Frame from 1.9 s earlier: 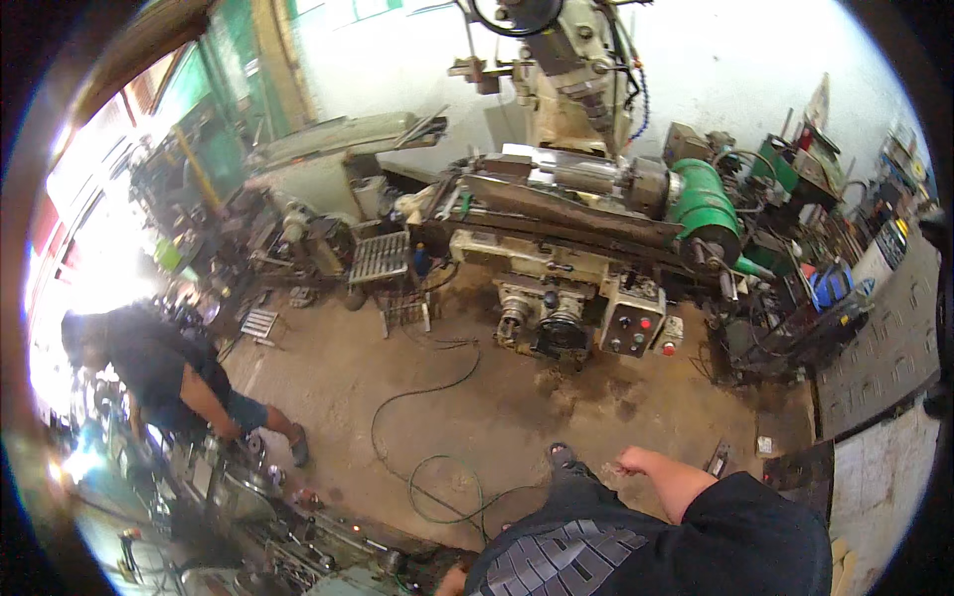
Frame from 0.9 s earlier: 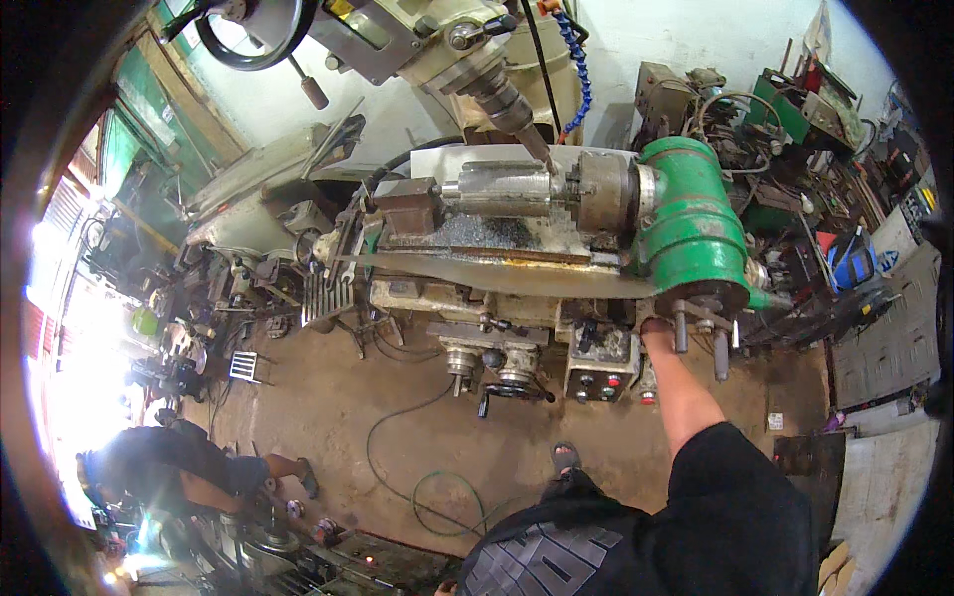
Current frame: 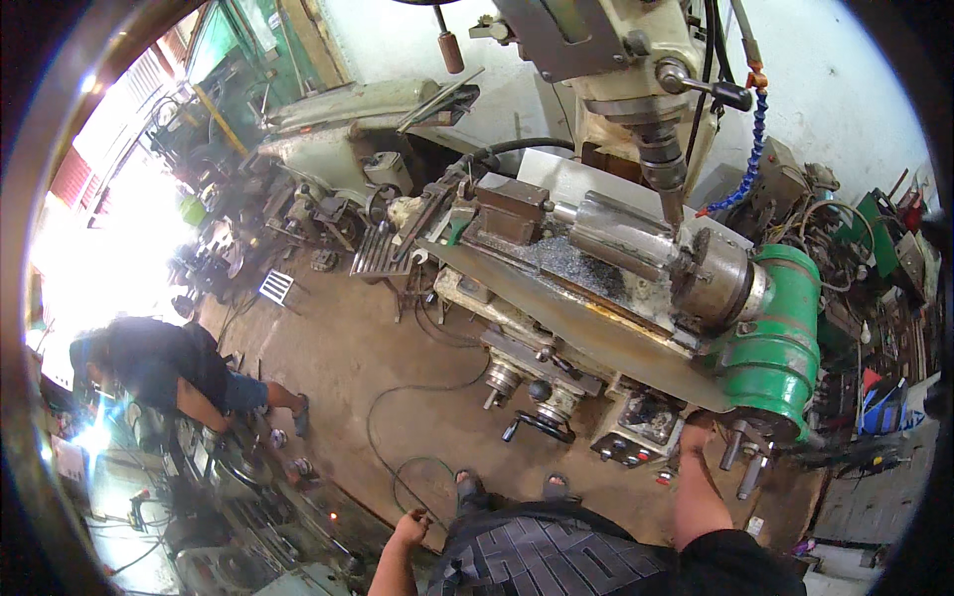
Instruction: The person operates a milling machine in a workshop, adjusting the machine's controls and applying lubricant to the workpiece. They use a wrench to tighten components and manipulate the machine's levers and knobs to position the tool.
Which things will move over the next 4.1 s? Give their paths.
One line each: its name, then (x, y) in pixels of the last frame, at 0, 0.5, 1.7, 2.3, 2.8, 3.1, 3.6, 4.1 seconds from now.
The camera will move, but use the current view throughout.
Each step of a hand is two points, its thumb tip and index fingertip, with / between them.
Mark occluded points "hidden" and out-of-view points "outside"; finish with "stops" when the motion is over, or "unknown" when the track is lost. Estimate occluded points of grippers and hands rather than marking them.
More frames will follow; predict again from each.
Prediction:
green-handled brush: (459, 221) (459, 221) (459, 221) (464, 231) (423, 165) (589, 195) (638, 200) (617, 195)
feed lever with wooden handle: (450, 52) (450, 52) (337, 66) stops
left hand: (428, 517)/(426, 511) (393, 265)/(402, 260) (325, 47)/(357, 60) (449, 264)/(443, 261) (386, 184)/(386, 184) (535, 185)/(533, 181) (603, 173)/(608, 163) (569, 174)/(587, 165)
right hand: (693, 416)/(699, 410) (664, 510)/(674, 509) (602, 505)/(598, 507) (611, 520)/(606, 520) (588, 533)/(583, 533) (601, 525)/(597, 526) (584, 557)/(578, 556) (578, 543)/(574, 540)

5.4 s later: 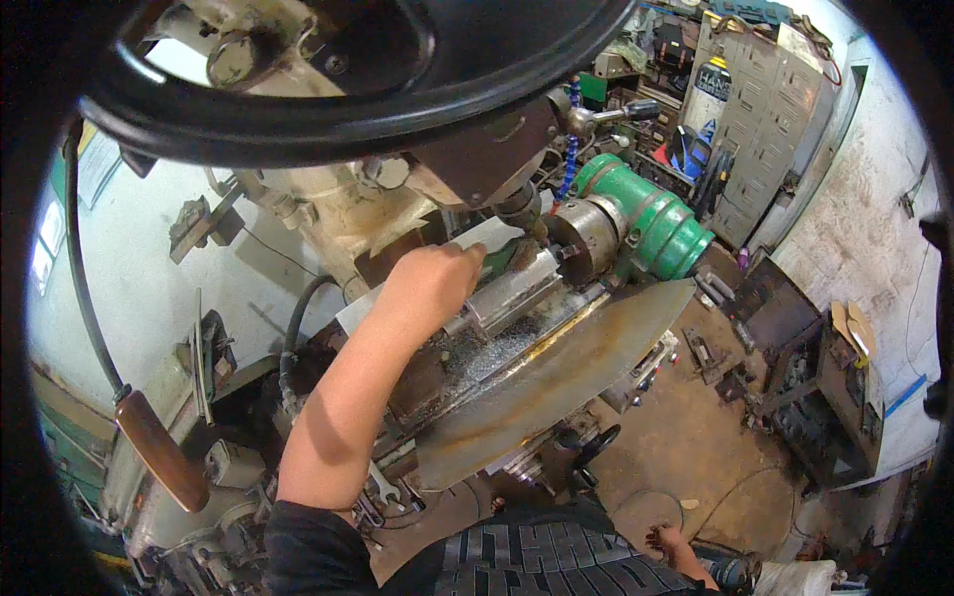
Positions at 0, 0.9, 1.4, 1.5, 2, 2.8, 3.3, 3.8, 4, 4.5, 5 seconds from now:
green-handled brush: (501, 258) (435, 290) (448, 322) (453, 328) (463, 349) (369, 437) (374, 444) stops
left hand: (469, 271)/(470, 257) (391, 319)/(397, 299) (425, 371)/(432, 341) (425, 382)/(430, 350) (429, 393)/(420, 368) (392, 484)/(367, 461) (387, 532)/(371, 525) (273, 488)/(256, 491) (274, 477)/(252, 475) (299, 514)/(281, 502) (284, 497)/(275, 492)
right hand: (652, 526)/(649, 529) (646, 533)/(641, 534) (647, 524)/(645, 527) (645, 517)/(643, 520) (664, 502)/(661, 506) (660, 479)/(656, 483) (659, 493)/(655, 499) (633, 488)/(630, 489) (608, 487)/(603, 492) (376, 226)/(361, 212) (335, 157)/(315, 150)

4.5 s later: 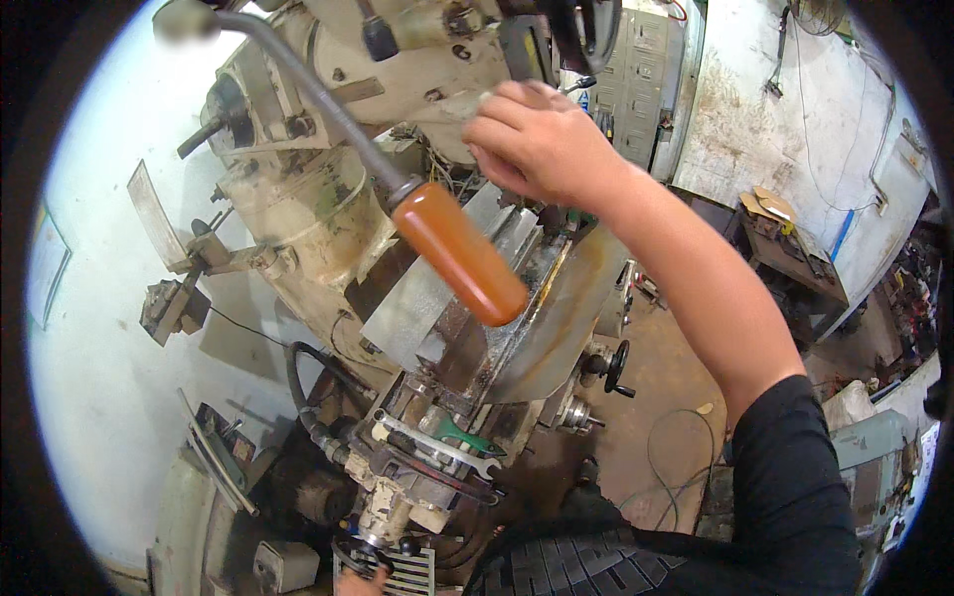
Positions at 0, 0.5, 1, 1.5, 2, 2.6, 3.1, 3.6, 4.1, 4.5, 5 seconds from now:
left hand: (386, 570)/(359, 569) (358, 566)/(344, 567) (367, 573)/(349, 566) (382, 578)/(367, 577) (378, 575)/(370, 578) (375, 560)/(367, 561) (365, 553)/(355, 554) (356, 538)/(349, 543) (357, 543)/(349, 545) (366, 551)/(359, 548) (357, 545)/(352, 543)
right hand: (490, 151)/(485, 139) (433, 118)/(421, 111) (425, 112)/(415, 106) (420, 110)/(410, 105) (416, 112)/(404, 108) (417, 110)/(407, 105) (412, 113)/(402, 108) (397, 125)/(388, 118) (404, 119)/(393, 115) (404, 119)/(392, 115) (401, 121)/(384, 117)

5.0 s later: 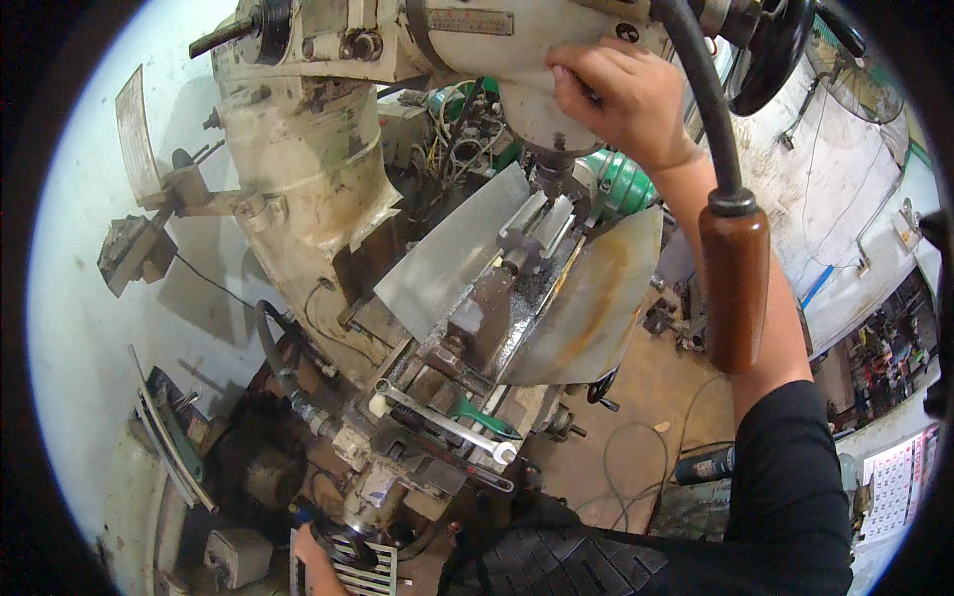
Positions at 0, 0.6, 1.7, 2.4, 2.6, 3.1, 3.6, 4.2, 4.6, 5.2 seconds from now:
left hand: (327, 535)/(321, 533) (329, 553)/(324, 546) (362, 554)/(349, 548) (336, 555)/(331, 548) (359, 561)/(355, 550) (355, 553)/(348, 539) (340, 540)/(330, 529) (333, 550)/(328, 537) (326, 542)/(316, 528) (347, 560)/(337, 553)
right hand: (561, 74)/(553, 63) (557, 74)/(552, 64) (549, 69)/(545, 59) (551, 69)/(541, 55) (552, 68)/(542, 56) (554, 69)/(541, 55) (543, 71)/(551, 67) (539, 71)/(545, 65) (537, 78)/(547, 66) (529, 76)/(528, 64)

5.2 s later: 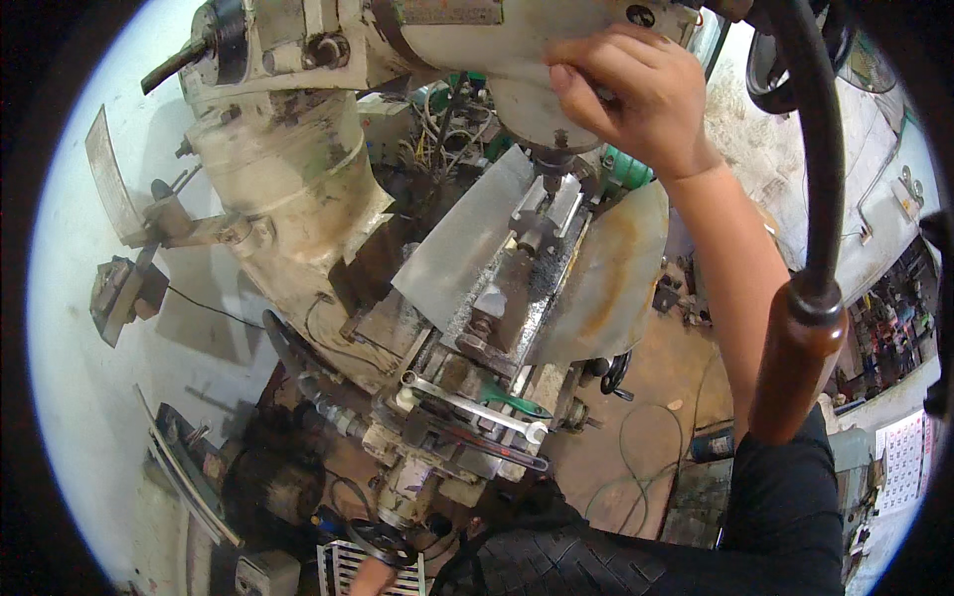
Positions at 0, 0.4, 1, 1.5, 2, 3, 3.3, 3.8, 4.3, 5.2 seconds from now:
left hand: (389, 566)/(378, 562) (370, 551)/(359, 546) (401, 566)/(389, 554) (401, 558)/(390, 549) (400, 560)/(384, 551) (392, 543)/(382, 528) (406, 555)/(394, 544) (406, 559)/(397, 544) (401, 558)/(387, 555) (381, 552)/(370, 545)
right hand: (554, 71)/(554, 61) (546, 68)/(549, 61) (545, 69)/(553, 62) (533, 67)/(541, 59) (541, 65)/(547, 57) (540, 67)/(550, 63) (537, 62)/(551, 58) (530, 57)/(542, 54) (633, 362)/(631, 364) (614, 511)/(609, 508)

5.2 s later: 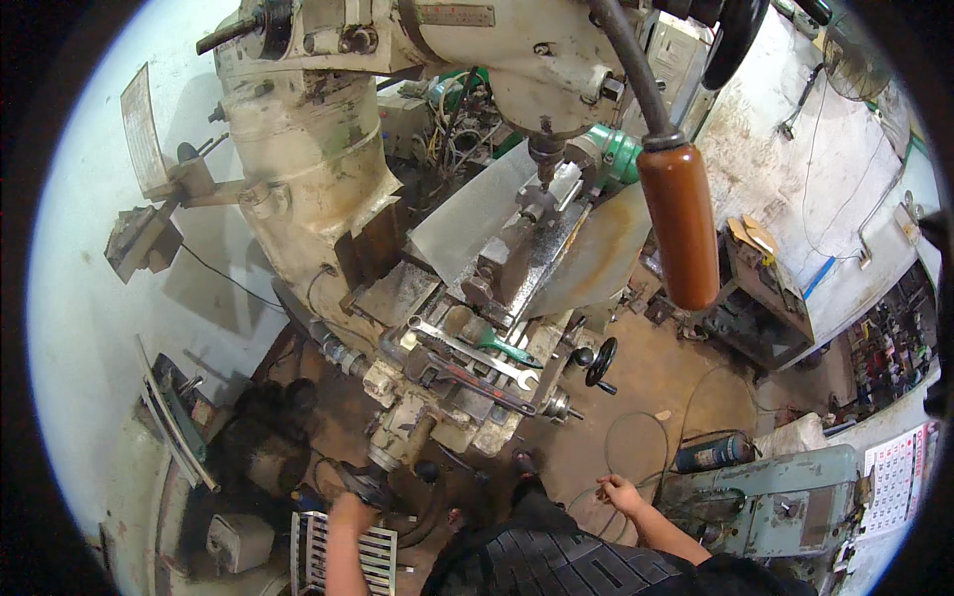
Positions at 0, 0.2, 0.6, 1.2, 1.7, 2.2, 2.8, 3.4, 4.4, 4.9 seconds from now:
dark pipe wrench: (474, 383) (474, 383) (474, 383) (474, 383) (474, 383) (474, 383) (474, 383) (474, 383) (464, 363) (512, 343)
left hand: (370, 510)/(359, 503) (386, 507)/(374, 499) (387, 505)/(374, 496) (363, 491)/(352, 486) (366, 488)/(351, 482) (375, 493)/(367, 494) (344, 479)/(334, 471) (350, 490)/(338, 487) (364, 496)/(356, 481) (427, 329)/(430, 324)
right hand: (601, 488)/(596, 486) (593, 506)/(591, 506) (617, 508)/(615, 508) (606, 520)/(605, 523) (602, 529)/(600, 534) (587, 519)/(586, 521) (579, 518)/(576, 519) (585, 528)/(582, 530) (510, 365)/(506, 378) (598, 329)/(591, 346)

